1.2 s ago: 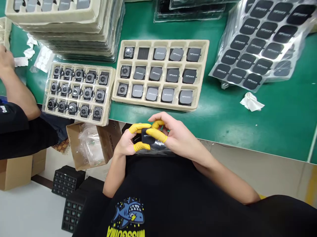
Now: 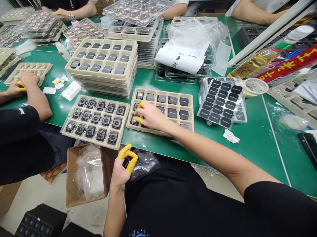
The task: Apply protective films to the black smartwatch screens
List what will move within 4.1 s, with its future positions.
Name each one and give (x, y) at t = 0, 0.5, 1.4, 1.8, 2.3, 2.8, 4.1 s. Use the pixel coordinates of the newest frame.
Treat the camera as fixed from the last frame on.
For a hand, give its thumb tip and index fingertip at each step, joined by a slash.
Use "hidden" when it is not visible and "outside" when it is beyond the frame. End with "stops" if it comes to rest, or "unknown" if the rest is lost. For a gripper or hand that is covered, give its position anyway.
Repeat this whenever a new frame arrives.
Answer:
black smartwatch: (134, 120) (134, 120) (144, 153) (148, 156) (148, 151) (149, 145) (172, 153)
white wiping cloth: (231, 136) (231, 136) (231, 136) (231, 136) (231, 136) (231, 136) (180, 157)
clear plastic backing sheet: (146, 163) (143, 164) (152, 172) (151, 172) (158, 166) (167, 159) (184, 172)
left hand: (136, 159)/(133, 147) (136, 151)/(131, 144) (146, 159)/(144, 154) (152, 159)/(145, 148) unknown
right hand: (136, 115)/(137, 112) (135, 123)/(132, 119) (146, 151)/(142, 150) (152, 152)/(151, 154) (309, 99)/(316, 96) (310, 108)/(306, 109) (196, 159)/(182, 159)

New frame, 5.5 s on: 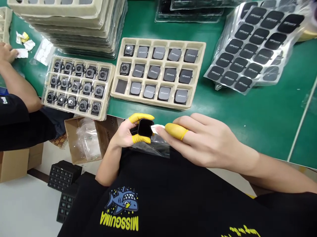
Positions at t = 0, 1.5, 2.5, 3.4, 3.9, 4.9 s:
black smartwatch: (145, 128) (147, 130) (146, 132) (138, 125) (141, 128) (129, 138)
white wiping cloth: (157, 129) (144, 132) (153, 125) (223, 104) (220, 100) (221, 106)
clear plastic backing sheet: (155, 146) (153, 154) (155, 149) (152, 141) (154, 141) (149, 134)
left hand: (151, 148)/(154, 119) (154, 151)/(158, 124) (151, 151)/(152, 121) (145, 142)/(144, 114) (148, 149)/(146, 117) (135, 158)/(137, 129)
right hand: (167, 132)/(163, 136) (153, 137)/(147, 135) (168, 127)/(155, 125) (229, 107)/(220, 98) (221, 106)/(220, 99) (163, 126)/(164, 106)

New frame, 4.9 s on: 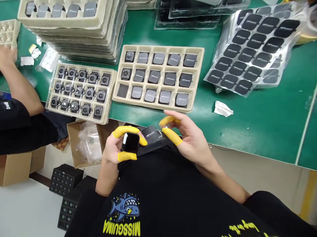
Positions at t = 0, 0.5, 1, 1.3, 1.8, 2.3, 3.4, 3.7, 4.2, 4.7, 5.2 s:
black smartwatch: (131, 142) (140, 146) (142, 145) (146, 143) (148, 143) (132, 131) (145, 132) stops
clear plastic backing sheet: (151, 138) (162, 144) (159, 149) (161, 148) (159, 153) (149, 147) (153, 148) stops
black protective film with logo: (151, 134) (156, 135) (155, 133) (158, 129) (158, 129) (153, 130) (144, 133) stops
left hand: (137, 163)/(139, 133) (147, 167)/(147, 136) (148, 164)/(147, 136) (154, 162)/(152, 134) (155, 161)/(153, 135) (139, 146)/(137, 124) (149, 151)/(145, 122) (149, 152)/(145, 123) (150, 153)/(146, 123) (152, 155)/(148, 122) (151, 152)/(148, 122)
right hand: (164, 131)/(165, 111) (155, 139)/(158, 123) (153, 139)/(154, 133) (159, 134)/(156, 121) (161, 130)/(158, 130) (158, 130)/(158, 134) (145, 129)/(150, 132) (143, 130)/(149, 133) (144, 130)/(150, 132) (145, 130)/(152, 132) (146, 129)/(153, 131)

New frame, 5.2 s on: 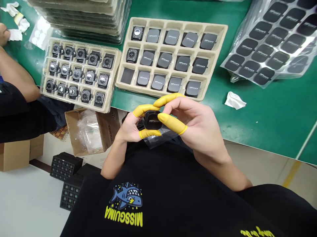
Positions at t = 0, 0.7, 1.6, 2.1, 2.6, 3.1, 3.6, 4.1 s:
black smartwatch: (152, 120) (151, 121) (150, 122) (148, 125) (136, 125) (123, 77) (124, 73) (124, 73)
clear plastic backing sheet: (159, 138) (158, 139) (158, 139) (155, 142) (149, 141) (138, 130) (136, 130) (139, 126)
black protective film with logo: (153, 120) (151, 122) (150, 121) (149, 122) (136, 123) (123, 77) (124, 73) (124, 73)
left hand: (157, 142)/(155, 109) (156, 143)/(155, 111) (157, 140)/(155, 113) (153, 142)/(154, 119) (142, 132)/(142, 121) (119, 132)/(114, 121) (123, 134)/(120, 122) (127, 126)/(122, 112)
right hand: (156, 116)/(163, 119) (150, 120)/(161, 120) (153, 117)/(158, 120) (143, 128)/(147, 118) (135, 125)/(131, 118) (123, 75)/(123, 75) (125, 55)/(130, 50) (131, 67)/(128, 53)

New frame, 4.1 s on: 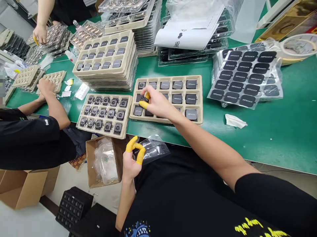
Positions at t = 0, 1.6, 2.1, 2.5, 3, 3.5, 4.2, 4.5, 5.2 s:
black smartwatch: (144, 100) (154, 143) (138, 147) (145, 142) (152, 137) (168, 139) (163, 140) (164, 142) (161, 142)
white wiping cloth: (235, 122) (235, 122) (235, 122) (235, 122) (235, 116) (172, 143) (162, 132) (161, 143) (163, 136)
clear plastic backing sheet: (154, 149) (167, 153) (167, 151) (169, 149) (172, 147) (168, 155) (169, 155) (167, 159) (168, 156)
left hand: (143, 149)/(138, 137) (163, 152)/(156, 135) (146, 153)/(137, 136) unknown
right hand: (142, 105)/(139, 97) (167, 138)/(169, 141) outside outside (240, 118)/(240, 115) (184, 149)/(171, 147) (171, 137)/(161, 136) (170, 145)/(159, 145) (171, 138)/(162, 140)

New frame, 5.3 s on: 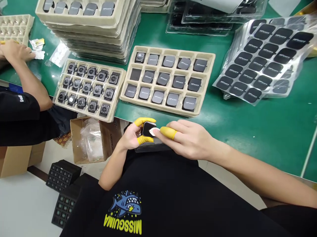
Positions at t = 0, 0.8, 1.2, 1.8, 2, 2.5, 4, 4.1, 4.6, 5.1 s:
black smartwatch: (149, 130) (146, 133) (149, 136) (142, 133) (144, 134) (149, 135) (136, 127) (138, 128) (141, 131) (138, 129)
white wiping cloth: (154, 132) (163, 136) (149, 142) (169, 132) (161, 139) (149, 142) (190, 124) (187, 126) (152, 137) (165, 118)
clear plastic backing sheet: (154, 145) (161, 143) (160, 142) (160, 141) (158, 143) hidden (157, 130) (158, 131) (159, 131) (155, 137)
left hand: (153, 144)/(155, 123) (148, 151)/(153, 126) (151, 155)/(157, 129) (144, 152)/(147, 125) (146, 152)/(150, 124) (152, 152)/(156, 128) (140, 143)/(141, 119) (142, 144)/(143, 119) (146, 150)/(147, 122) (143, 145)/(143, 122)
right hand: (162, 135)/(154, 136) (174, 136)/(162, 137) (158, 144)/(150, 144) (182, 133)/(165, 132) (173, 142)/(159, 143) (159, 145)/(150, 145) (198, 123)/(186, 126) (196, 125)/(184, 128) (160, 139)/(148, 140) (171, 120)/(159, 118)

